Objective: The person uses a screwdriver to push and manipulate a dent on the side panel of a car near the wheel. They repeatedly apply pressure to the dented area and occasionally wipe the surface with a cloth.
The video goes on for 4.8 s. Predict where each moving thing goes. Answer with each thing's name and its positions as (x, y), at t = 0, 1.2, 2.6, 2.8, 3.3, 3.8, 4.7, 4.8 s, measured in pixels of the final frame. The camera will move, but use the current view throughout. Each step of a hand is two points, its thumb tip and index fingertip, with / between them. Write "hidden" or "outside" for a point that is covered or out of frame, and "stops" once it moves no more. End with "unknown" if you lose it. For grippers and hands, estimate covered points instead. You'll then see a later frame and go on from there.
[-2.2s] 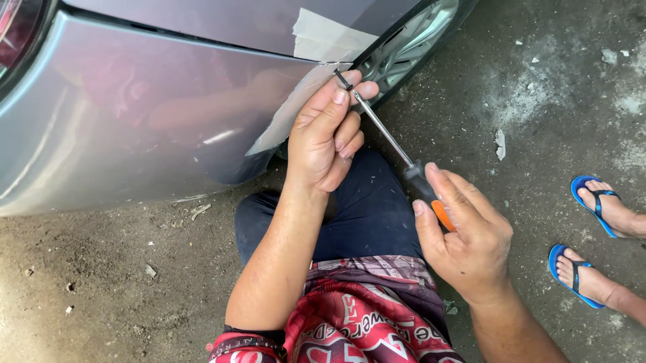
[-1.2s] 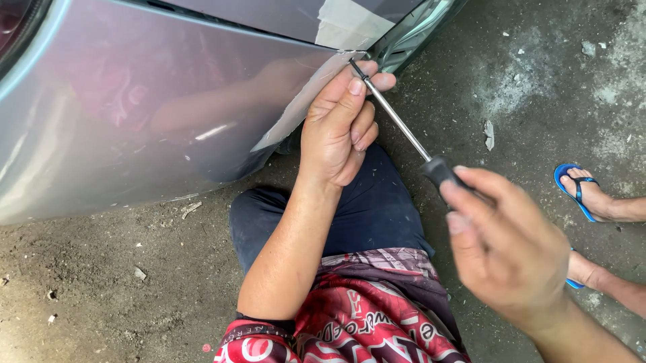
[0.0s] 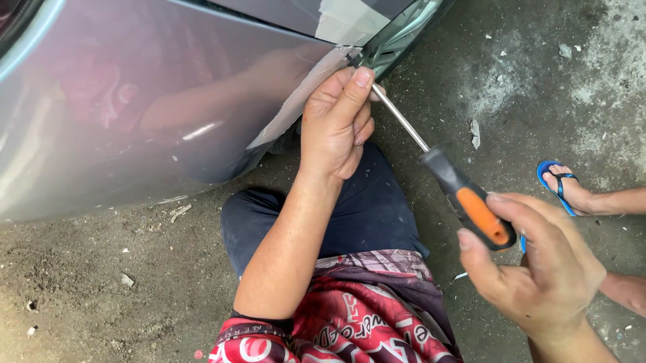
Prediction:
black and orange screwdriver: (434, 160) (433, 149) (424, 129) (425, 131) (416, 142) (418, 144) (415, 132) (417, 131)
small black screw: (352, 61) (347, 61) (336, 56) stops
left hand: (358, 72)/(372, 78) (362, 72)/(371, 85) (385, 87)/(407, 76) (389, 90)/(402, 94) (375, 93)/(390, 91) (371, 86)/(380, 92) (375, 91)/(388, 81) (374, 87)/(386, 88)
right hand: (469, 227)/(502, 205) (474, 221)/(517, 193) (498, 194)/(480, 198) (464, 213)/(510, 173) (448, 213)/(495, 170) (472, 202)/(482, 165) (489, 167)/(454, 162) (453, 200)/(479, 146)

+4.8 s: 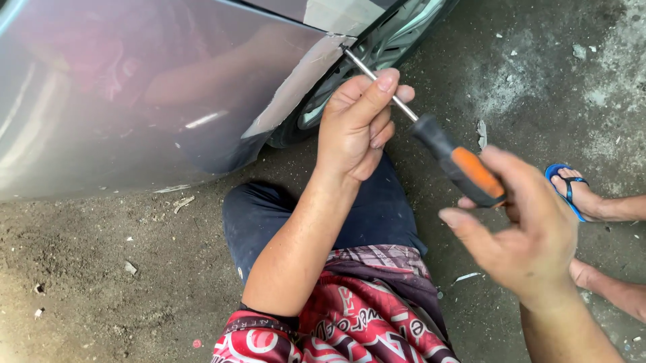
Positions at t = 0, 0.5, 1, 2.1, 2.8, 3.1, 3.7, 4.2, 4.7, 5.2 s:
black and orange screwdriver: (425, 129) (416, 137) (422, 140) (435, 176) (418, 168) (423, 151) (422, 149) (406, 134) (394, 154) (431, 175)
left hand: (383, 81)/(395, 83) (375, 81)/(381, 86) (382, 78)/(394, 77) (362, 111)/(380, 94) (365, 105)/(395, 102) (381, 92)/(407, 94) (365, 89)/(390, 85) (355, 68)/(378, 64) (363, 73)/(386, 67) (372, 104)/(404, 84)
right hand: (459, 202)/(489, 147) (485, 190)/(490, 150) (505, 190)/(455, 174) (477, 213)/(458, 172) (426, 211)/(422, 176) (436, 208)/(435, 171) (436, 186)/(433, 149) (428, 180)/(425, 141) (443, 166)/(408, 153) (444, 218)/(446, 180)

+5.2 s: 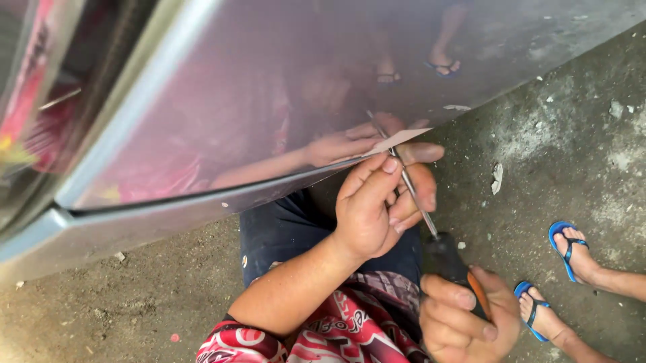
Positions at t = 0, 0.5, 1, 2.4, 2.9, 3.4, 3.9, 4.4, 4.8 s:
black and orange screwdriver: (439, 242) (424, 236) (427, 202) (462, 188) (286, 271) (297, 254) (313, 248) (349, 192) (381, 162)
left hand: (388, 162)/(426, 146) (376, 146)/(411, 141) (372, 111)/(406, 108) (418, 165)/(402, 146) (268, 249)/(279, 253) (277, 232)/(290, 237) (302, 223)/(310, 229) (364, 184)/(357, 177) (384, 120)/(388, 129)
right hand: (446, 282)/(455, 241) (433, 279)/(442, 234) (430, 275)/(458, 230) (457, 220)/(466, 180) (365, 69)/(329, 57) (362, 82)/(331, 62) (365, 71)/(337, 57) (349, 78)/(327, 72) (401, 183)/(368, 182)

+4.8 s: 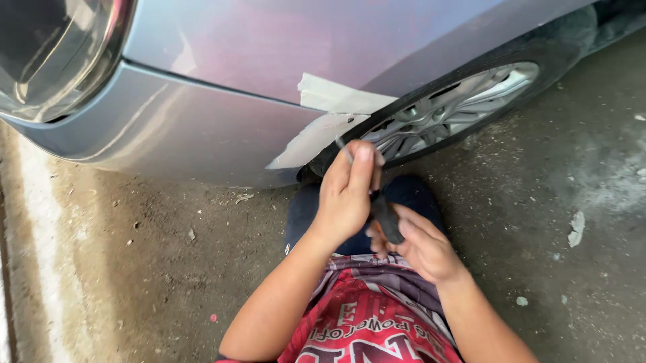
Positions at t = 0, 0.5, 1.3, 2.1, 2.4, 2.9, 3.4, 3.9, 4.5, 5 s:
black and orange screwdriver: (373, 195) (382, 199) (392, 225) (377, 230) (342, 273) (319, 278) (340, 280) (349, 277) (355, 251) (364, 219)
small black screw: (350, 119) (350, 119) (350, 119) (350, 119) (350, 119) (353, 134) hidden hidden hidden (351, 123)
left hand: (367, 154)/(378, 163) (367, 139)/(386, 126) (379, 188)/(380, 194) (368, 185)/(384, 189) (349, 242)/(359, 247) (322, 247)/(330, 251) (345, 248)/(353, 255) (354, 245)/(360, 253) (357, 216)/(366, 222) (361, 185)/(372, 178)
right hand: (396, 220)/(370, 214) (404, 248)/(398, 214) (406, 310)/(442, 305) (388, 293)/(409, 284) (356, 156)/(364, 143) (352, 135)/(360, 142) (342, 131)/(351, 138) (358, 134)/(362, 137) (361, 135)/(364, 138) (383, 196)/(386, 176)

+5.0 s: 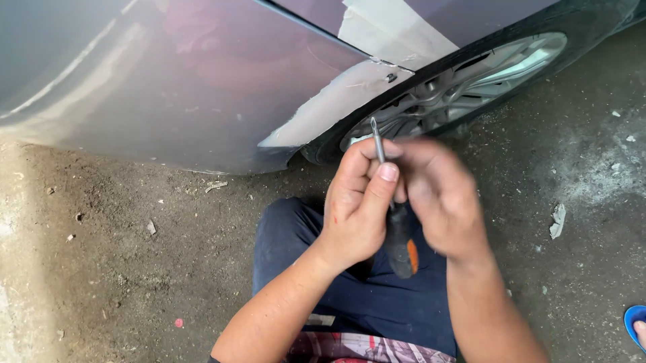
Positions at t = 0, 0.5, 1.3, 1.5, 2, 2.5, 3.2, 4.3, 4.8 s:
black and orange screwdriver: (395, 207) (434, 192) (452, 195) (455, 195) (455, 199) (445, 203) (451, 198) (443, 198) (432, 200)
left hand: (392, 165)/(403, 156) (419, 127)/(423, 102) (431, 158)/(433, 152) (433, 153)/(453, 150) (428, 154)/(445, 152) (413, 157)/(431, 151) (423, 153)/(447, 128) (414, 146)/(424, 123) (404, 143)/(418, 122)
right hand: (421, 178)/(421, 154) (458, 251)/(454, 206) (463, 288)/(519, 248) (543, 279)/(502, 225) (516, 303)/(521, 227) (535, 326)/(495, 239) (549, 289)/(472, 235) (470, 265)/(481, 221) (455, 254)/(474, 218)

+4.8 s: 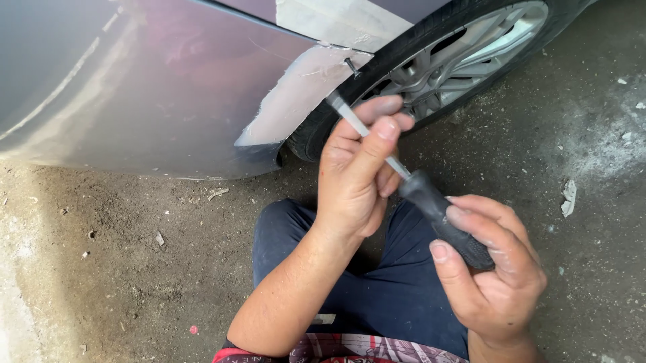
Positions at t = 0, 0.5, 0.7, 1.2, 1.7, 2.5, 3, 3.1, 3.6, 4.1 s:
black and orange screwdriver: (416, 186) (483, 209) (507, 164) (396, 68) (398, 94) (400, 86) (371, 90) (394, 96) (359, 101) (358, 93)
small black screw: (351, 67) (356, 71) (353, 64) (339, 54) (332, 65) (363, 70) (344, 77) stops
left hand: (381, 126)/(396, 103) (347, 79)/(372, 76) (348, 97)/(387, 89) (257, 39)/(256, 1) (269, 69)/(261, 41) (305, 64)/(313, 37) (316, 86)/(313, 75) (308, 78)/(314, 61) (350, 120)/(343, 103) (362, 121)/(351, 111)
right hand: (444, 241)/(464, 202) (447, 234)/(442, 214) (494, 165)/(461, 154) (351, 55)/(349, 67) (358, 71)/(352, 80) (355, 83)/(378, 80) (345, 85)/(362, 86) (348, 96)/(371, 88) (345, 97)/(324, 78) (361, 75)/(325, 78)

